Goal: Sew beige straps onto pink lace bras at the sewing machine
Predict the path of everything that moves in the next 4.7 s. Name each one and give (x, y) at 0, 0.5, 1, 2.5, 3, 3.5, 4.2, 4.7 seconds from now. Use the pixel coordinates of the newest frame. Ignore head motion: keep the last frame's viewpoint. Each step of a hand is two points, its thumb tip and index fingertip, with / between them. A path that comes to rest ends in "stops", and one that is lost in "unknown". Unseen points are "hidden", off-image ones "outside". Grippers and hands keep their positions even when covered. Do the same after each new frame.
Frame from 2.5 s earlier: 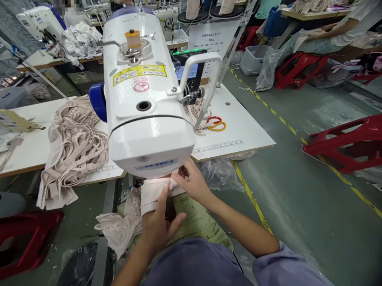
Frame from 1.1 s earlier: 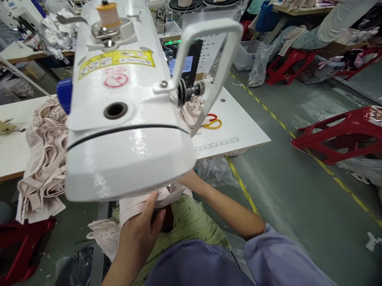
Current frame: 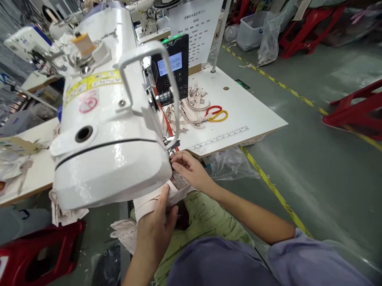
pink lace bra: (164, 195) (167, 191) (194, 197) (222, 230) (197, 186) (186, 183) stops
pink lace bra: (127, 234) (127, 234) (127, 234) (127, 234) (127, 234) (136, 255) (222, 232) (205, 221)
left hand: (173, 207)/(166, 186) (175, 211)/(149, 190) (205, 244)/(188, 211) (179, 217)/(178, 207) (162, 216)/(161, 208) (153, 251)/(157, 266) (203, 207)/(203, 218) (198, 209)/(204, 200)
right hand: (173, 163)/(172, 163) (179, 176)/(177, 170) (197, 201)/(196, 205) unknown

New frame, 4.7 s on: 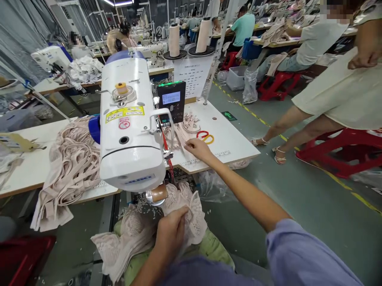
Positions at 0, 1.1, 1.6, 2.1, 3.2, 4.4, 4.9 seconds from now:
pink lace bra: (188, 222) (170, 215) (186, 207) (185, 237) (173, 213) (169, 226) (171, 227)
beige strap: (181, 141) (166, 179) (194, 204) (175, 210) (163, 192) hidden hidden
left hand: (184, 217)/(190, 210) (159, 206)/(159, 189) unknown
right hand: (186, 147)/(186, 149) (163, 180)/(167, 179) (198, 236)/(180, 220) (175, 212)/(173, 208) (160, 172)/(160, 170) unknown

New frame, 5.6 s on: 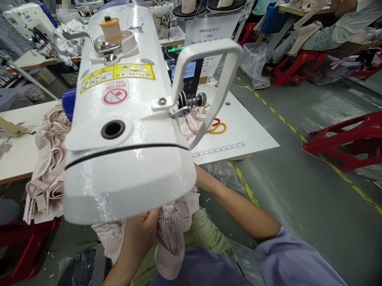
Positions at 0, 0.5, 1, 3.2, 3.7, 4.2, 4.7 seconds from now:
pink lace bra: (175, 225) (177, 216) (172, 207) (180, 200) (170, 203) stops
left hand: (160, 198)/(164, 190) (160, 200)/(164, 193) (153, 203)/(154, 197) (173, 208)/(171, 190) (139, 207)/(135, 196) (140, 205)/(141, 198) (152, 201)/(143, 186)
right hand: (165, 168)/(162, 171) (164, 168)/(162, 168) (160, 166)/(159, 163) (164, 164)/(159, 163) (161, 164)/(159, 163) (163, 165)/(165, 167) (165, 167)/(161, 164)

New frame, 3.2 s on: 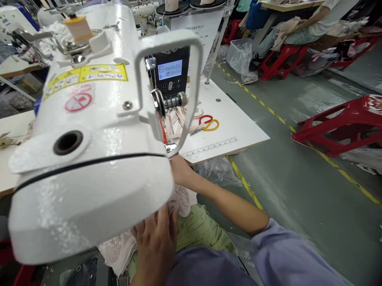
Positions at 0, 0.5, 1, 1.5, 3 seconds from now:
pink lace bra: (176, 203) (166, 207) (165, 209) (164, 209) (176, 243)
left hand: (170, 211)/(166, 193) (135, 214)/(130, 203) (136, 211)/(137, 204) (148, 206)/(138, 191) (143, 238)/(151, 229)
right hand: (158, 167)/(152, 166) (154, 167)/(152, 166) (157, 168)/(158, 169) (159, 169)/(155, 167) (203, 215)/(205, 210)

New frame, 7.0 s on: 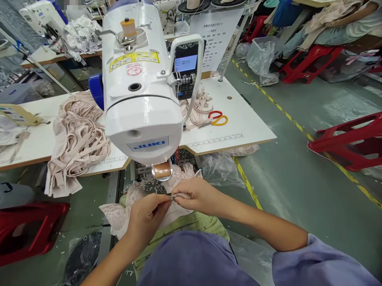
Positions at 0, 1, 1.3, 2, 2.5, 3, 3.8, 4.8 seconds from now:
pink lace bra: (174, 205) (173, 189) (173, 189) (171, 188) (174, 181) (176, 180) (172, 180) (151, 221)
beige strap: (172, 196) (163, 173) (165, 170) (164, 171) hidden hidden hidden (141, 197)
left hand: (167, 202)/(171, 201) (154, 182)/(159, 176) (152, 182)/(160, 174) (153, 181)/(163, 173) (159, 178)/(162, 168) (158, 178)/(161, 168) (155, 178)/(158, 170) (130, 205)/(129, 206)
right hand: (177, 198)/(173, 203) (167, 169)/(175, 173) (166, 170)/(168, 173) (174, 176)/(171, 162) (171, 162)/(162, 156) (171, 161)/(161, 154) (170, 162)/(161, 154) (139, 197)/(143, 194)

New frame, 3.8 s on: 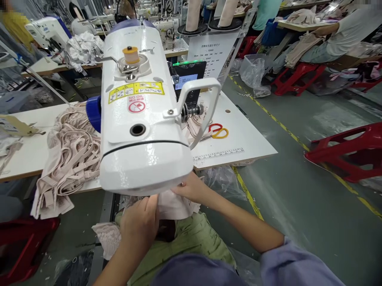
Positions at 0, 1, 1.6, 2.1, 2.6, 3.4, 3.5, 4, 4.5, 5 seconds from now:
pink lace bra: (174, 205) (150, 254) (166, 239) (176, 230) (187, 225) (174, 236) (173, 237) (172, 234) (170, 232) (179, 234)
beige strap: hidden (139, 223) (151, 220) (160, 215) (162, 213) (161, 221) (160, 221) (159, 215) (158, 214) (158, 219)
red and yellow scissors: (215, 132) (215, 132) (215, 132) (215, 132) (217, 132) (183, 236) (181, 234) (186, 240) (181, 236) (211, 167)
left hand: (155, 202)/(158, 192) (126, 234)/(125, 233) (150, 226)/(155, 222) (158, 219)/(159, 227) (165, 221)/(166, 222) (161, 222)/(166, 225) (160, 224)/(164, 232) (159, 217)/(162, 226) (157, 215)/(160, 223) (153, 217)/(159, 214)
right hand: (171, 184)/(161, 174) (137, 223)/(141, 218) (158, 231)/(153, 219) (163, 228)/(157, 227) (219, 133)/(213, 127) (189, 239)/(182, 223) (187, 239)/(180, 224) (192, 249)/(186, 229) (186, 237)/(180, 223) (210, 167)/(210, 161)

